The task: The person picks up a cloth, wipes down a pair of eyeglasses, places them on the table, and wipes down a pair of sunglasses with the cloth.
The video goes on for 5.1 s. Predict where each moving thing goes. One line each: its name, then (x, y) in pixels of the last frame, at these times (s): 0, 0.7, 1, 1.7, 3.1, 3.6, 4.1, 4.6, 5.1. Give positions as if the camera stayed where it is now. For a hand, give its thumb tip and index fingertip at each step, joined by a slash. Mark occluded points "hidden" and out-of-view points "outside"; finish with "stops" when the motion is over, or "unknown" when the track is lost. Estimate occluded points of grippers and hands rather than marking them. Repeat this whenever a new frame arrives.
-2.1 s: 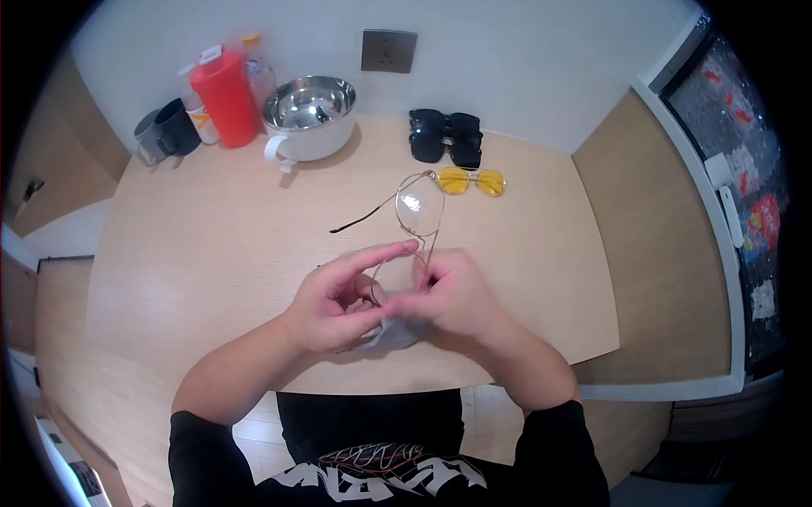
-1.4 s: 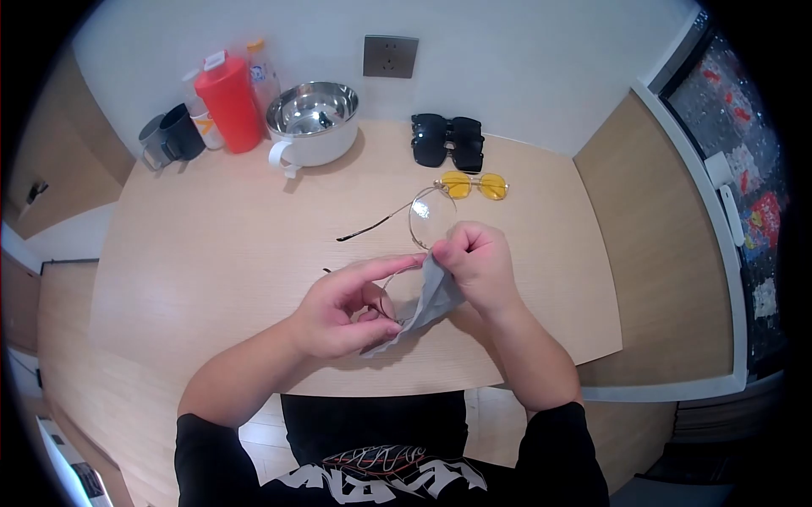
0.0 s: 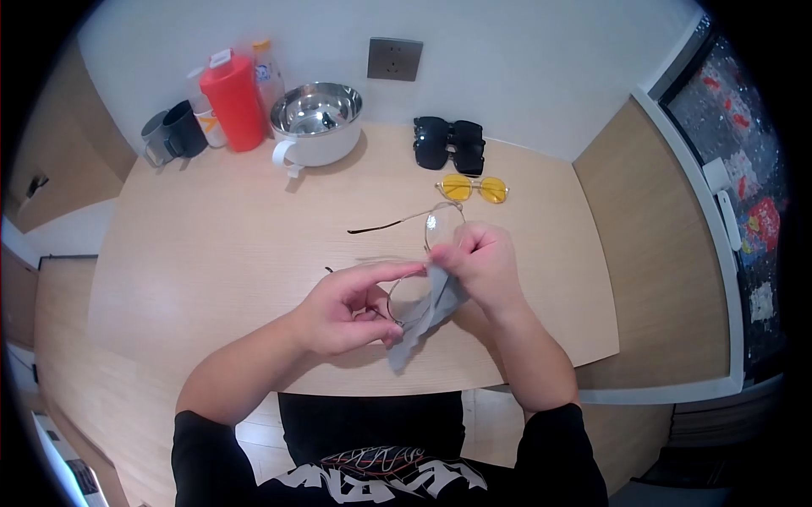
clear wire-frame eyeglasses: (428, 262) (417, 270) (423, 257) (465, 258) (375, 252) (394, 279) (392, 291) (396, 292) (399, 294)
gray cleaning cloth: (428, 308) (458, 282) (451, 282) (475, 297) (444, 316) (424, 297) (405, 303) (408, 301) (419, 292)
left hand: (391, 337)/(421, 272) (365, 321)/(409, 270) (371, 318)/(400, 260) outside/(266, 496) (359, 252)/(361, 248) (376, 276)/(378, 275) (379, 284)/(379, 284) (382, 287)/(383, 287) (384, 290)/(386, 289)
right hand: (435, 242)/(464, 262) (470, 215)/(458, 229) (472, 224)/(463, 224) (530, 233)/(519, 236) (434, 271)/(431, 265) (417, 260)/(435, 238) (398, 264)/(419, 250) (403, 269)/(431, 237) (412, 256)/(446, 227)

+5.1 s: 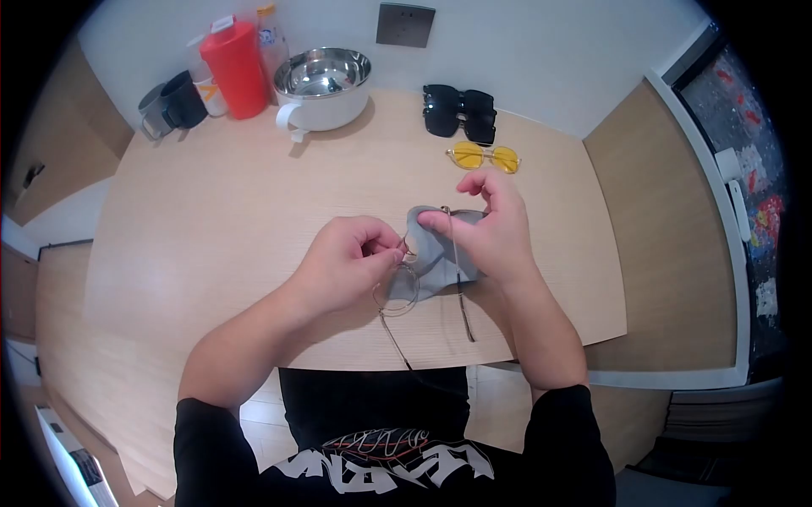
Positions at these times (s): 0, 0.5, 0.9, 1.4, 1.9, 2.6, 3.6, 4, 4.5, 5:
gray cleaning cloth: (434, 259) (418, 256) (424, 260) (422, 257) (425, 255) (459, 253) (453, 258) (448, 264) (441, 254) (449, 253)
right hand: (428, 220)/(463, 191) (412, 233)/(461, 228) (415, 233)/(418, 227) (418, 213)/(410, 214) (427, 200)/(420, 223) (431, 212)/(471, 230) (419, 235)/(467, 234) (414, 246)/(465, 239) (415, 248)/(470, 235) (422, 227)/(466, 230)

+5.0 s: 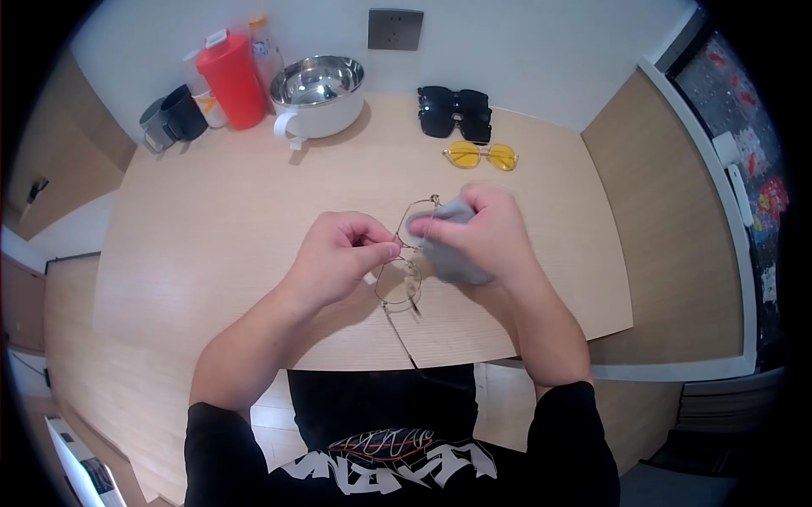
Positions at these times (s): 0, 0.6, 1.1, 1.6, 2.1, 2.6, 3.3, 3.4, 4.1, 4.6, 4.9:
clear wire-frame eyeglasses: (411, 253) (390, 220) (389, 216) (403, 227) (398, 222) (398, 224) (388, 213) (398, 226) (398, 225) (390, 214) (399, 223)
gray cleaning cloth: (447, 251) (444, 238) (426, 250) (420, 265) (415, 268) (418, 277) (423, 261) (410, 271) (409, 271) (425, 271) (412, 275)
left hand: (393, 251)/(392, 250) (370, 217)/(368, 217) (368, 219)/(369, 222) (382, 224)/(384, 222) (381, 220)/(380, 220) (380, 221)/(379, 221) (370, 216)/(369, 214) (376, 220)/(375, 218) (382, 222)/(381, 222) (376, 215)/(375, 216) (381, 220)/(381, 221)
right hand: (418, 227)/(463, 228) (461, 202)/(449, 200) (418, 244)/(419, 229) (395, 254)/(418, 226) (382, 253)/(417, 212) (388, 259)/(420, 214) (392, 239)/(421, 210) (391, 252)/(415, 219) (384, 262)/(410, 224) (395, 253)/(420, 224) (386, 263)/(410, 225)

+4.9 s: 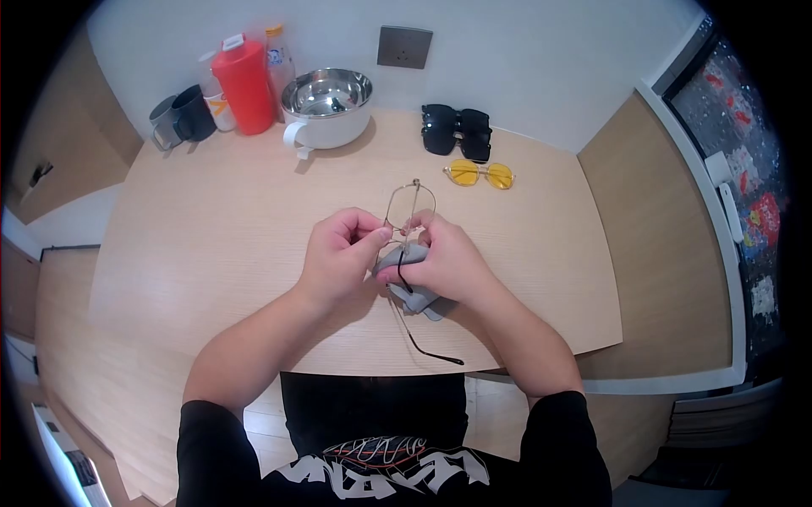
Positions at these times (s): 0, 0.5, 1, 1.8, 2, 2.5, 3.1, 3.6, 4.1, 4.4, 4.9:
right hand: (388, 271)/(412, 236) (389, 255)/(412, 234) (399, 255)/(416, 238) (393, 264)/(415, 240) (390, 266)/(412, 241) (388, 266)/(407, 243) (381, 265)/(406, 237) (383, 267)/(404, 237) (388, 265)/(406, 235) (394, 253)/(409, 235) (399, 241)/(414, 229)

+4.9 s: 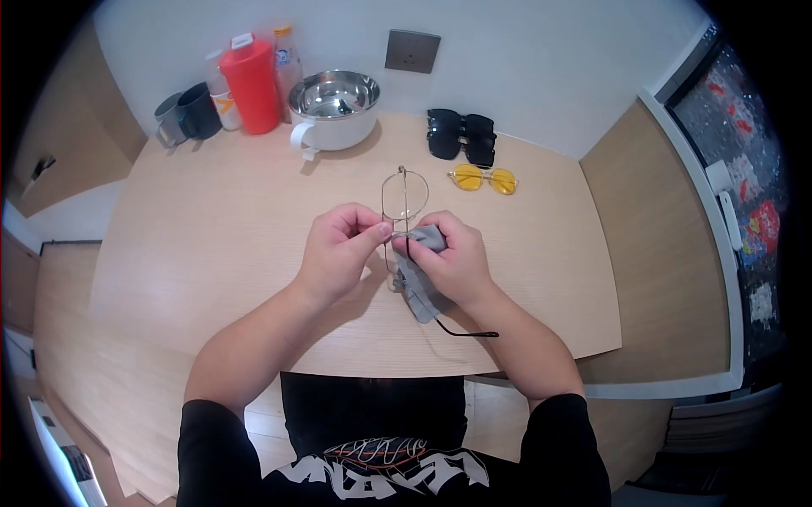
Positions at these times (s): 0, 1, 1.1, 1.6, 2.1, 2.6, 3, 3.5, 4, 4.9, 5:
clear wire-frame eyeglasses: (400, 227) (409, 240) (410, 242) (409, 239) (414, 246) (410, 242) (410, 241) (412, 247) (405, 238) (410, 245) (410, 250)
gray cleaning cloth: (420, 278) (420, 287) (419, 288) (424, 285) (424, 290) (427, 287) (425, 287) (426, 291) (434, 280) (460, 253) (459, 251)
left hand: (385, 226)/(384, 227) (392, 238)/(389, 237) (393, 240)/(391, 238) (393, 238)/(394, 237) (400, 242)/(399, 241) (398, 241)/(396, 240) (396, 237)/(394, 236) (399, 242)/(396, 241) (388, 236)/(386, 235) (392, 241)/(389, 239) (394, 245)/(392, 245)
right hand: (406, 244)/(420, 232) (394, 278)/(405, 254) (395, 281)/(408, 257) (393, 269)/(413, 247) (395, 276)/(413, 252) (396, 272)/(411, 253) (394, 264)/(408, 247) (393, 273)/(408, 253) (406, 264)/(418, 248) (460, 219)/(467, 212) (461, 219)/(469, 211)

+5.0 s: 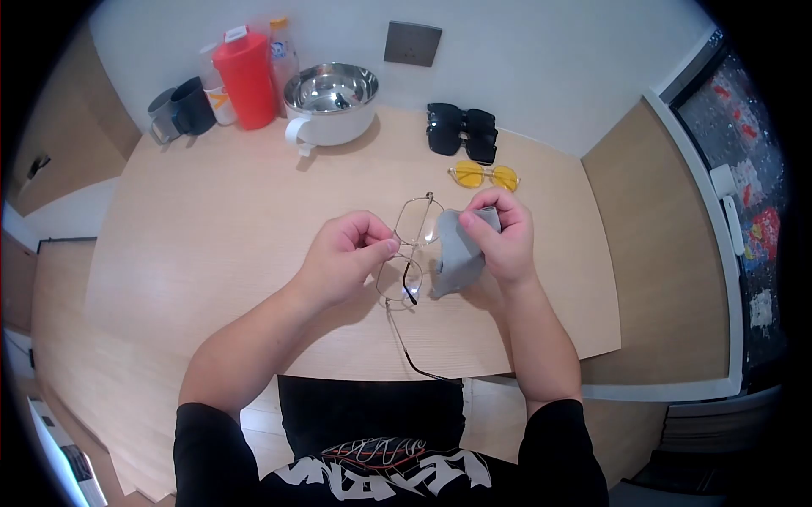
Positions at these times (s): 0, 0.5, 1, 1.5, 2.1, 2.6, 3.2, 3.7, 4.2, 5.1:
clear wire-frame eyeglasses: (409, 251) (406, 248) (411, 259) (412, 268) (414, 269) (414, 267) (409, 264) (405, 248) (383, 219) (401, 239)
gray cleaning cloth: (459, 253) (461, 250) (440, 265) (431, 270) (438, 275) (442, 268) (438, 267) (464, 263) stops
left hand: (392, 246)/(389, 245) (392, 240)/(389, 241) (400, 253)/(396, 254) (398, 263)/(397, 261) (401, 267)/(399, 264) (401, 260)/(399, 261) (399, 256)/(397, 256) (387, 241)/(387, 240) (368, 214)/(367, 213) (390, 239)/(387, 238)
right hand: (461, 219)/(470, 211) (458, 219)/(460, 209) (420, 236)/(438, 226) (409, 248)/(429, 236) (414, 254)/(434, 227) (420, 235)/(441, 218) (427, 228)/(436, 221) (467, 210)/(479, 211) (428, 308)/(453, 295) (410, 248)/(436, 261)

